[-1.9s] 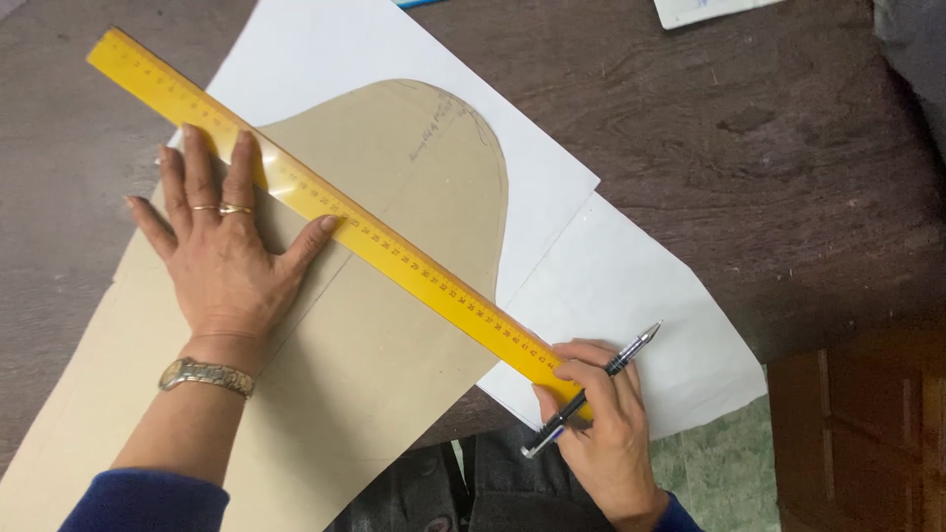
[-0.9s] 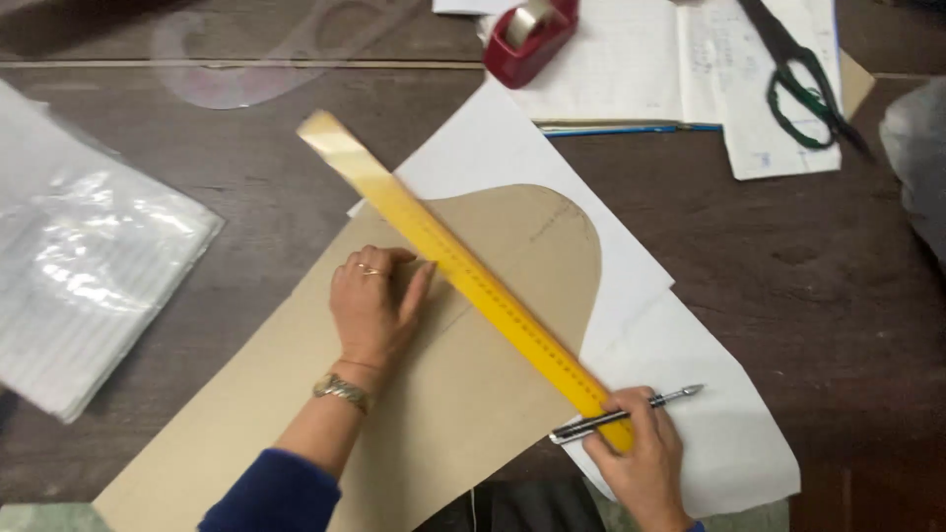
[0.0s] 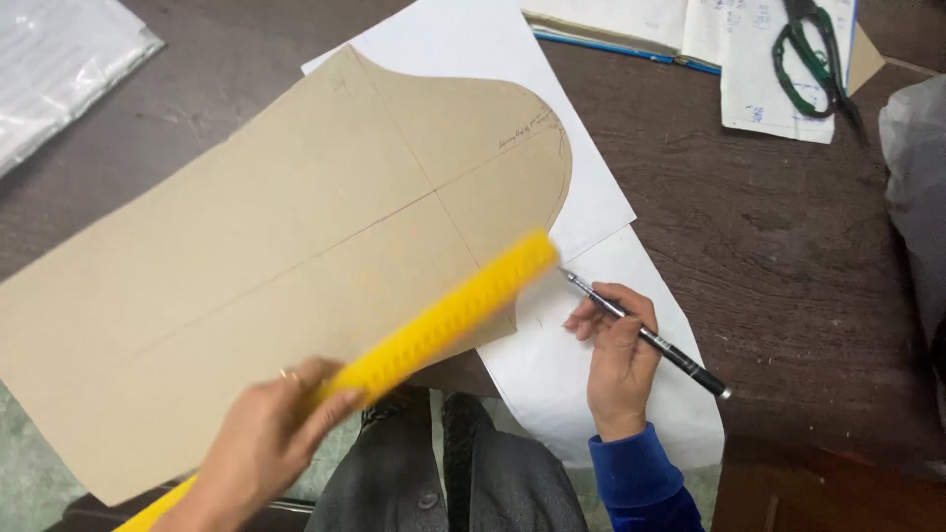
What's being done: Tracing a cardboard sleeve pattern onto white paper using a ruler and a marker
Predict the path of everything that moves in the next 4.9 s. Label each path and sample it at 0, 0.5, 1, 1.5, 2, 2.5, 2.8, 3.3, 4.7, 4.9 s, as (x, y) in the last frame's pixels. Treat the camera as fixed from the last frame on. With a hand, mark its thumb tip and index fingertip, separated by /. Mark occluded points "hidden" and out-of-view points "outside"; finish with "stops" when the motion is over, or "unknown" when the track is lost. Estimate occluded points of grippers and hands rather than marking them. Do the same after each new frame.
long yellow ruler: (318, 399) (318, 451) (314, 460) (316, 458) (314, 454) stops
left hand: (358, 400)/(348, 376) (362, 436)/(335, 429) stops
right hand: (632, 323)/(597, 290) (582, 315)/(583, 300) (589, 319)/(588, 309) (593, 321)/(590, 311) (593, 321)/(590, 311) (597, 322)/(592, 315) (595, 326)/(586, 320) stops

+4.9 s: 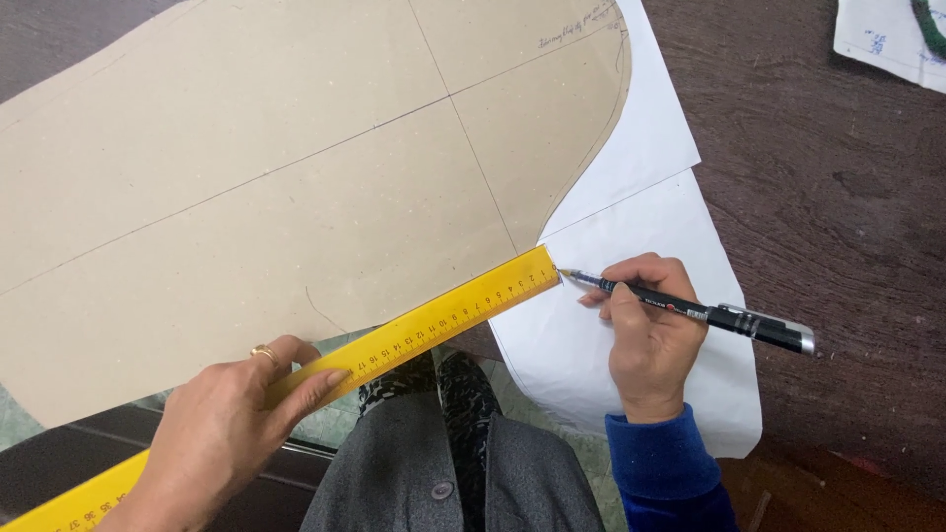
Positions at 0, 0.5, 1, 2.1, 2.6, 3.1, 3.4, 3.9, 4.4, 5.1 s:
long yellow ruler: (275, 395) (275, 393) (280, 394) (416, 76) (451, 118) (453, 137) (452, 140) (446, 125) (427, 83) (430, 66)
black and silver pen: (687, 307) (687, 306) (678, 306) (650, 296) (567, 329) (576, 359) (581, 366) (577, 353) (554, 376) (559, 377)
left hand: (338, 382)/(309, 374) (339, 379)/(306, 375) (335, 381)/(307, 376) (399, 20)/(385, 25) outside outside outside outside (379, 2)/outside outside
right hand: (622, 288)/(611, 279) (621, 286)/(610, 278) (615, 284)/(607, 278) (630, 257)/(608, 239) (504, 332)/(556, 289) (522, 358)/(549, 339) (522, 360)/(544, 350) (517, 346)/(549, 333) (508, 344)/(548, 319) (515, 337)/(559, 317)

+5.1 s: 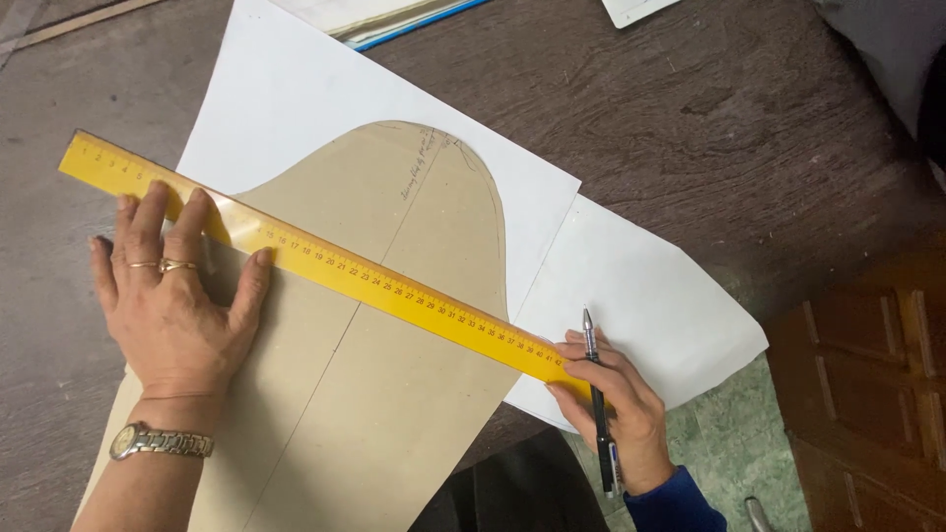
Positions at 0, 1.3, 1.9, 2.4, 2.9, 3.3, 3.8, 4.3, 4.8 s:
long yellow ruler: (340, 270) (338, 272) (342, 273) (391, 288) (412, 289) (415, 287) (416, 288) (408, 291) (392, 292)
black and silver pen: (599, 403) (598, 401) (600, 407) (611, 341) (625, 335) (628, 333) (630, 336) (626, 340) (615, 351)
left hand: (266, 253)/(204, 200) (264, 254)/(202, 201) (266, 251)/(198, 196) (268, 254)/(195, 192) (275, 257)/(234, 191) (278, 257)/(242, 194) (278, 259)/(242, 196) (269, 262)/(226, 199) (276, 261)/(226, 197)
right hand: (547, 389)/(568, 363) (548, 386)/(569, 364) (547, 394)/(563, 363) (567, 386)/(586, 362) (676, 359)/(666, 333) (652, 342)/(639, 320) (642, 354)/(627, 336) (596, 393)/(593, 363) (569, 382)/(579, 365)

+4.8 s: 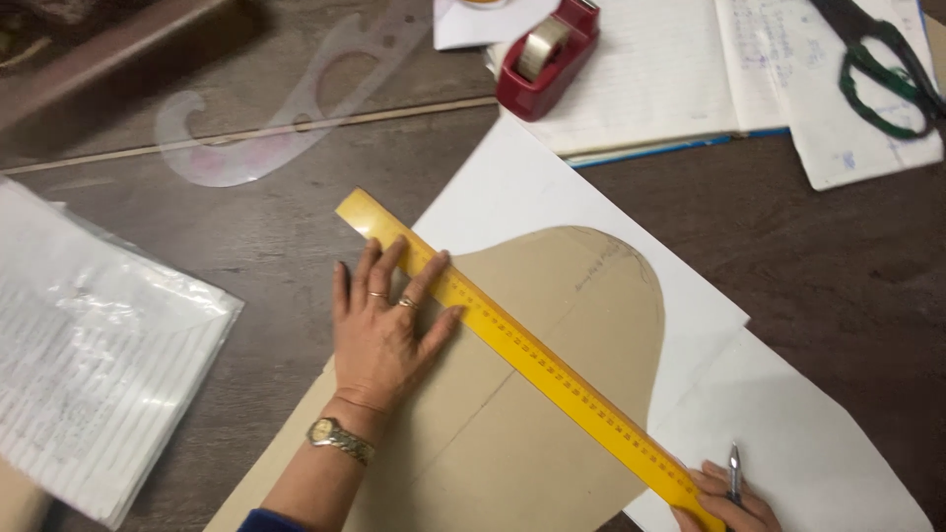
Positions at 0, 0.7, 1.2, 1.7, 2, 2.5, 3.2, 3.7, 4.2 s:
long yellow ruler: (529, 359) (507, 333) (511, 330) (493, 329) (495, 329) (503, 336) (493, 327) (490, 326) (512, 346)
black and silver pen: (735, 488) outside (696, 416) (473, 242) (463, 244) (655, 336) (778, 512) (767, 496) outside
left hand: (460, 311)/(441, 252) (510, 348)/(426, 253) (535, 360)/(445, 282) (537, 372)/(443, 275) (537, 375)/(442, 277) (534, 375)/(441, 278) (534, 365)/(435, 285) (533, 365)/(436, 281) (531, 366)/(429, 269)
right hand: (673, 505)/(689, 490) (666, 509)/(699, 489) (637, 371)/(632, 343) (436, 242)/(426, 229) (428, 243)/(419, 233) (586, 335)/(588, 321) (715, 479)/(700, 460) (702, 468)/(685, 447) outside/(693, 512)

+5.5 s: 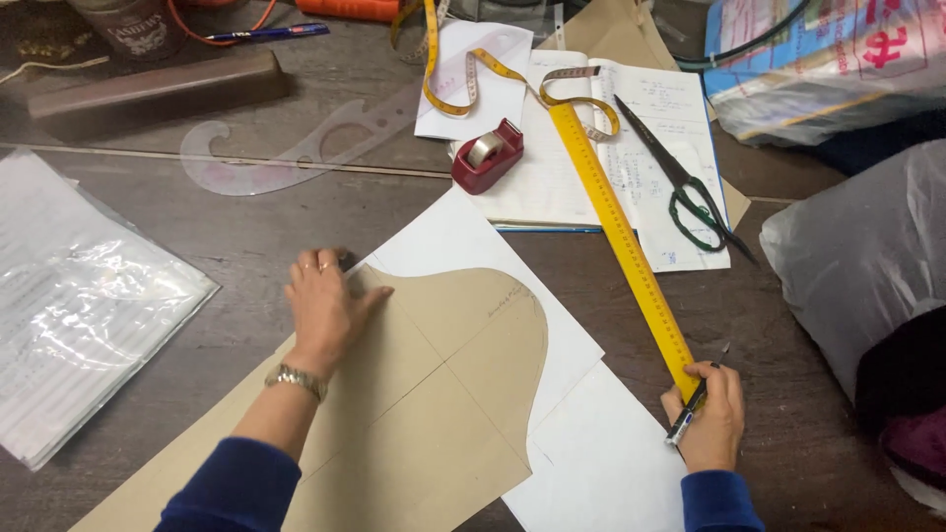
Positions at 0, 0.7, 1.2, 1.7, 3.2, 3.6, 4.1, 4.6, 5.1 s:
black and silver pen: (693, 403) (537, 380) (475, 271) (471, 258) (473, 259) (479, 262) stops
tan cardboard sleeve pattern: (362, 432) (313, 443) (292, 427) (288, 423) (282, 435) (293, 412) stops
large white paper sheet: (562, 369) (492, 335) (489, 343) stops
left hand: (387, 292)/(344, 255) (289, 285)/(255, 300) (285, 275)/(264, 273) (289, 274)/(259, 261) (334, 324)/(287, 278) (338, 320)/(299, 270) (338, 315)/(287, 258) stops
right hand: (677, 391)/(690, 372) (522, 357)/(519, 341) (447, 274)/(457, 254) (448, 262)/(452, 247) (443, 266)/(448, 247) (452, 261)/(459, 251) stops

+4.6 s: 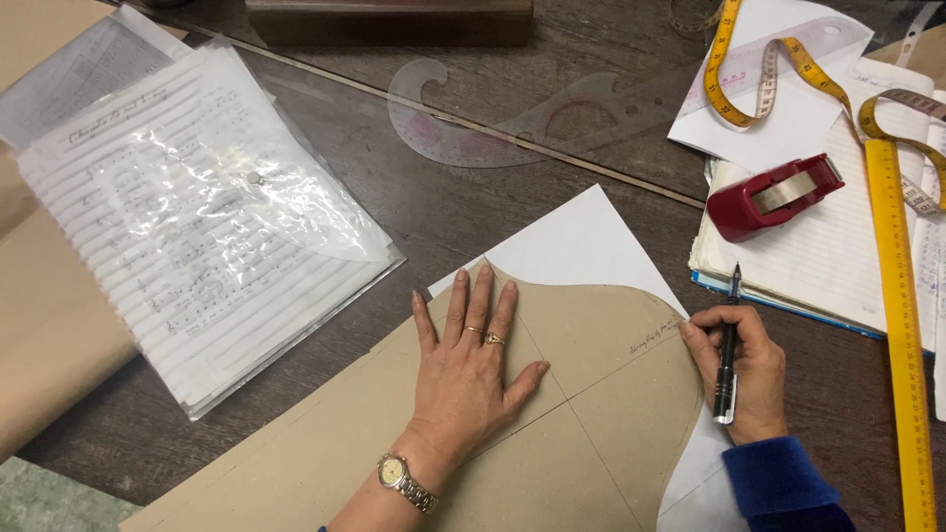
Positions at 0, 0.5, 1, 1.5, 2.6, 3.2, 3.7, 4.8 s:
black and silver pen: (729, 346) (731, 344) (734, 344) (734, 332) (732, 321) (731, 322) (736, 333) (678, 387)
left hand: (545, 364)/(512, 280) (547, 362)/(514, 280) (550, 361)/(518, 279) (571, 382)/(524, 275) (577, 384)/(527, 280) (578, 384)/(523, 281) (569, 388)/(522, 286) (563, 391)/(517, 285)
right hand: (685, 327)/(699, 323) (688, 324)/(701, 323) (689, 324)/(704, 323) (689, 315)/(711, 314) (688, 309)/(714, 315) (688, 307)/(715, 315) (697, 318)/(714, 316) (662, 369)/(656, 348)

